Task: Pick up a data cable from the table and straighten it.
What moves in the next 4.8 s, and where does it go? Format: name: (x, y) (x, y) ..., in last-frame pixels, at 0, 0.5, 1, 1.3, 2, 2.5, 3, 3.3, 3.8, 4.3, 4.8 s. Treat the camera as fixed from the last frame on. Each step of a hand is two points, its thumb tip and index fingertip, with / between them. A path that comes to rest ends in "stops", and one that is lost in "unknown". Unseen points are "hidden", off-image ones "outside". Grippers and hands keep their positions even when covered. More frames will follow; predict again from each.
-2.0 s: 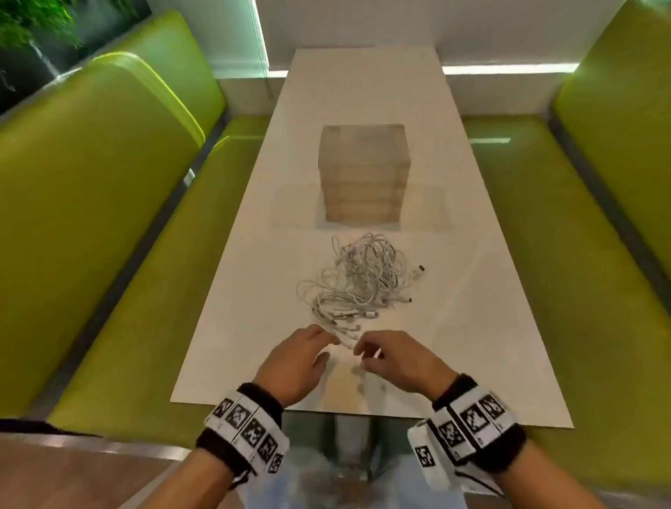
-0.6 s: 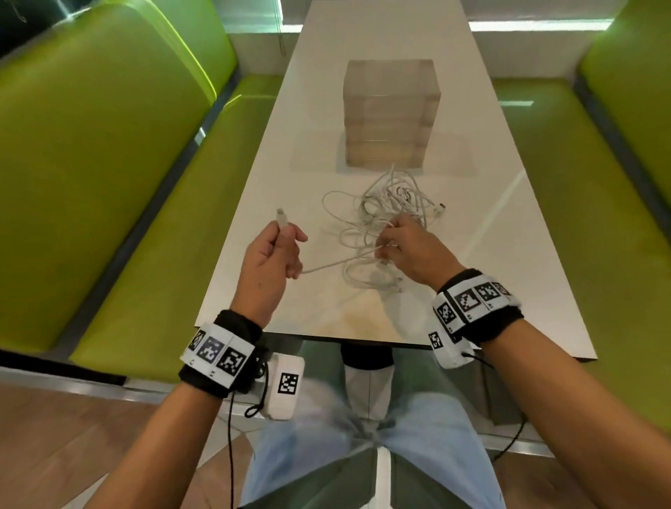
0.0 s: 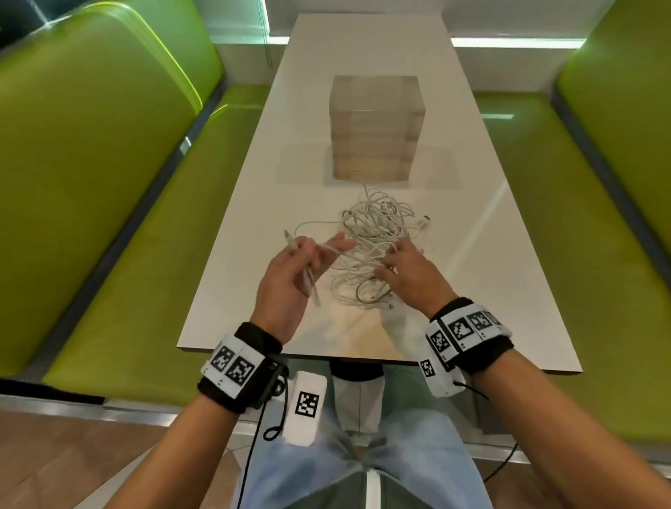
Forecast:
tangle of white data cables: (372, 231) (370, 228) (374, 228) (372, 220) (365, 226) (368, 226) (362, 242) (367, 247) (371, 218) (365, 239) (377, 239)
bunch of white and grey data cables: (309, 268) (333, 275) (302, 265) (340, 276) (321, 257) (318, 254) (313, 255) (264, 265) (345, 259) (309, 268) (296, 315)
left hand: (318, 244)/(321, 269) (348, 280)/(338, 294) (332, 246)/(324, 266) (361, 274)/(339, 294) (358, 263)/(347, 242) (347, 253)/(347, 248) (343, 242)/(341, 256) (289, 251)/(296, 262) (375, 261)/(359, 267) (335, 258)/(327, 274) (306, 274)/(320, 285)
right hand: (374, 270)/(380, 276) (369, 270)/(374, 263) (371, 262)/(370, 270) (365, 263)/(373, 262) (361, 247)/(362, 254) (355, 267)/(365, 271) (367, 255)/(379, 258) (386, 239)/(384, 236) (361, 258)/(368, 263) (381, 257)/(373, 241) (366, 344)/(358, 327)

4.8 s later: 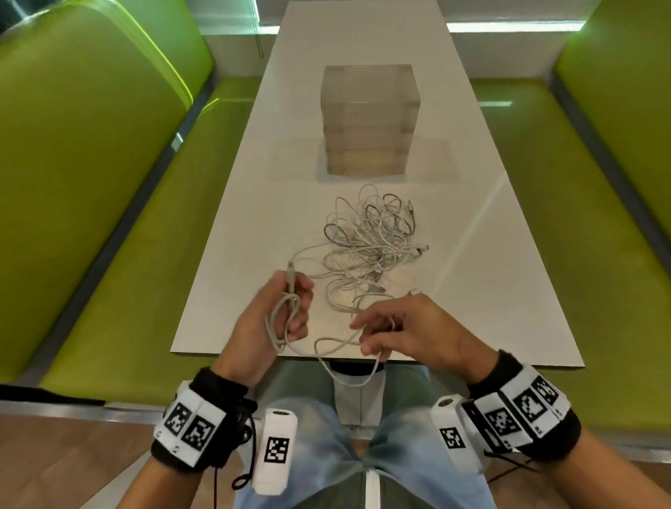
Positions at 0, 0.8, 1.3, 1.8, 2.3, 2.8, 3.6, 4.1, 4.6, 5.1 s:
bunch of white and grey data cables: (288, 320) (303, 326) (313, 319) (330, 330) (359, 340) (350, 331) (325, 303) (326, 295) (260, 294) (309, 276)
left hand: (297, 279)/(313, 288) (314, 301)/(327, 305) (321, 292)/(334, 293) (347, 293)/(351, 298) (370, 336)/(378, 324) (364, 315)/(371, 312) (312, 264)/(326, 265) (318, 264)/(338, 261) (246, 245)/(260, 255) (295, 240)/(317, 247)
right hand: (363, 347)/(354, 330) (397, 329)/(392, 318) (417, 281)/(408, 280) (399, 294)/(412, 281) (412, 260)/(413, 256) (402, 279)/(394, 265) (345, 308)/(342, 302) (324, 302)/(324, 309) (374, 244)/(373, 264) (341, 289)/(344, 301)

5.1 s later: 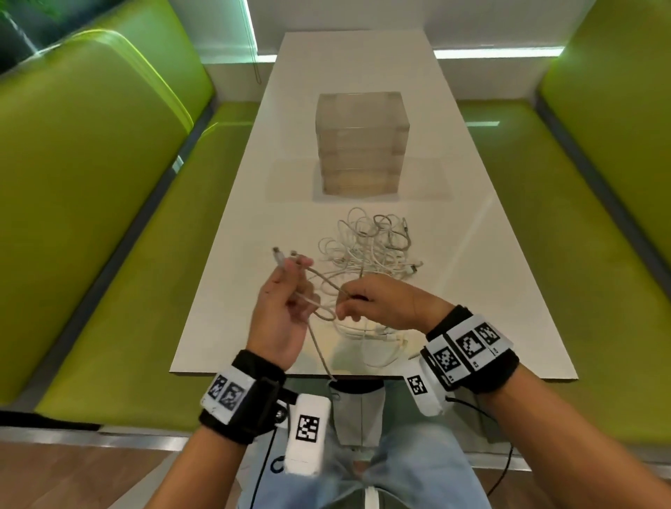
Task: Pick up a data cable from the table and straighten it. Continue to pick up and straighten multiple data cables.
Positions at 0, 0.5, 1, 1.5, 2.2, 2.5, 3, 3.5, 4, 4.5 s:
tangle of white data cables: (369, 252) (357, 270) (360, 282) (356, 284) (357, 288) (358, 275) (365, 270) (370, 277) stops
bunch of white and grey data cables: (306, 294) (308, 302) (282, 289) (300, 275) (279, 275) (246, 271) (245, 268) (260, 283) (283, 326) (306, 334)
left hand: (292, 260)/(314, 265) (309, 267)/(315, 282) (290, 262)/(294, 282) (322, 268)/(321, 271) (296, 263)/(295, 273) (259, 251)/(265, 262) (252, 251)/(263, 261) (269, 265)/(274, 273) (297, 318)/(301, 319) (321, 343)/(323, 306)
right hand: (338, 305)/(341, 317) (347, 273)/(345, 286) (384, 266)/(378, 278) (361, 261)/(354, 262) (370, 241)/(370, 245) (391, 204)/(390, 207) (413, 192)/(397, 187) (386, 303)/(381, 301) (377, 405)/(364, 382) (348, 371)/(346, 379)

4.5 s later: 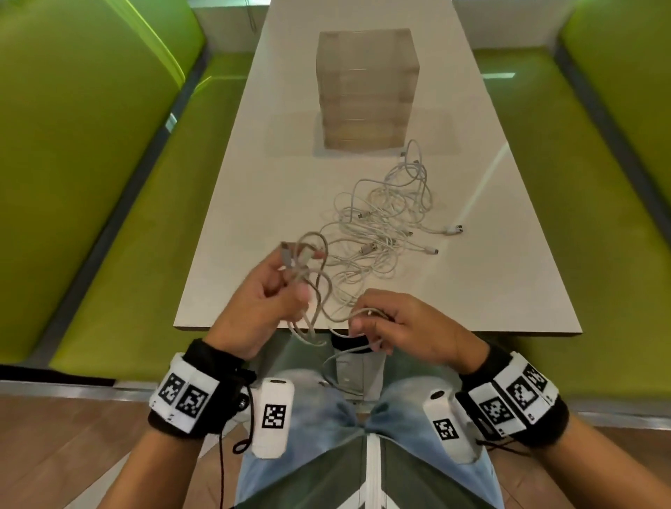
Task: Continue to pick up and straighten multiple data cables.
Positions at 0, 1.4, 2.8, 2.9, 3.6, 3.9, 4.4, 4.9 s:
tangle of white data cables: (382, 220) (382, 220) (382, 220) (382, 220) (384, 186) (383, 205) (387, 198) (377, 212)
bunch of white and grey data cables: (308, 285) (286, 287) (321, 279) (313, 278) (307, 268) (248, 260) (292, 255) (301, 248)
left hand: (324, 292)/(325, 256) (282, 252)/(295, 256) (312, 246)/(330, 241) (300, 243)/(317, 244) (313, 234)/(324, 236) (236, 223)/(249, 227) (292, 227)/(306, 232) (308, 222)/(319, 224)
right hand: (351, 323)/(349, 331) (399, 329)/(393, 303) (325, 270)/(331, 285) (322, 286)/(331, 302) (323, 240)/(333, 250) (356, 241)/(360, 247) (328, 253)/(336, 262) (343, 216)/(342, 227)

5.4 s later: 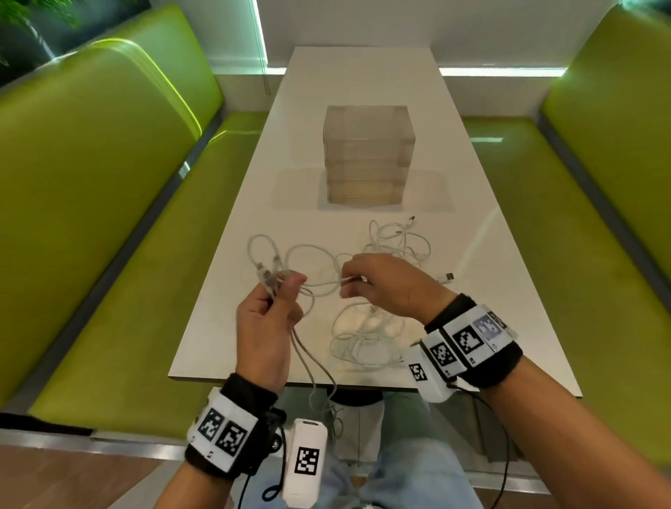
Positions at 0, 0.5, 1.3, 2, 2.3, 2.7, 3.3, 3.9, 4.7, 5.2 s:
tangle of white data cables: (380, 283) (368, 295) (388, 283) (388, 283) (388, 283) (388, 283) (388, 283) (388, 283) (385, 285) (382, 289)
bunch of white and grey data cables: (288, 299) (292, 291) (255, 296) (339, 351) (324, 346) (282, 348) (286, 346) (301, 342) (333, 327) (343, 323)
left hand: (296, 278)/(305, 279) (300, 272)/(309, 273) (252, 276)/(267, 277) (334, 341)/(344, 350) (325, 326)/(334, 324) (269, 287)/(296, 292) (273, 283)/(296, 287) (287, 281)/(302, 294) (334, 286)/(346, 292) (345, 290)/(358, 285)
right hand: (338, 288)/(344, 291) (341, 270)/(335, 274) (351, 329)/(345, 321) (358, 331)/(345, 297) (355, 343)/(343, 333) (365, 376)/(352, 378) (362, 372)/(350, 373) (400, 333)/(376, 334) (398, 301)/(384, 301) (358, 278)/(371, 252)

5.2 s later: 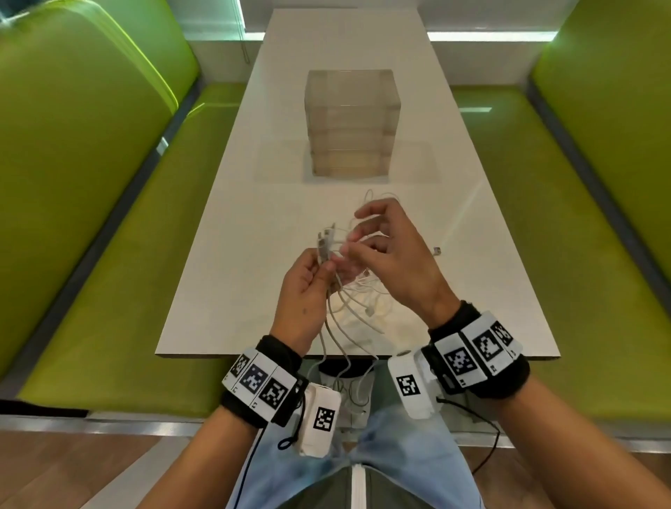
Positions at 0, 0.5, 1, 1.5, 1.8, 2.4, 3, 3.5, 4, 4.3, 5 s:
tangle of white data cables: (367, 257) (370, 240) (353, 240) (367, 237) (367, 237) (363, 238) (356, 253) (334, 242) (333, 237) (339, 234) (346, 251)
bunch of white and grey data cables: (329, 294) (296, 289) (279, 291) (291, 290) (288, 291) (253, 299) (256, 297) (228, 303) (271, 305) (297, 298) (261, 299)
left hand: (330, 261)/(343, 255) (278, 248)/(285, 247) (256, 249)/(264, 248) (265, 247)/(275, 246) (264, 247)/(270, 246) (233, 240)/(242, 248) (255, 244)/(261, 255) (211, 243)/(223, 258) (273, 249)/(283, 258) (307, 256)/(317, 263) (254, 240)/(269, 249)
right hand: (342, 248)/(355, 221) (320, 282)/(315, 265) (362, 270)/(360, 271) (312, 300)/(307, 291) (316, 293)/(318, 296) (341, 264)/(353, 263) (359, 264)/(358, 260) (384, 255)/(373, 237) (323, 272)/(324, 276) (319, 271)/(315, 273) (352, 232)/(346, 231)

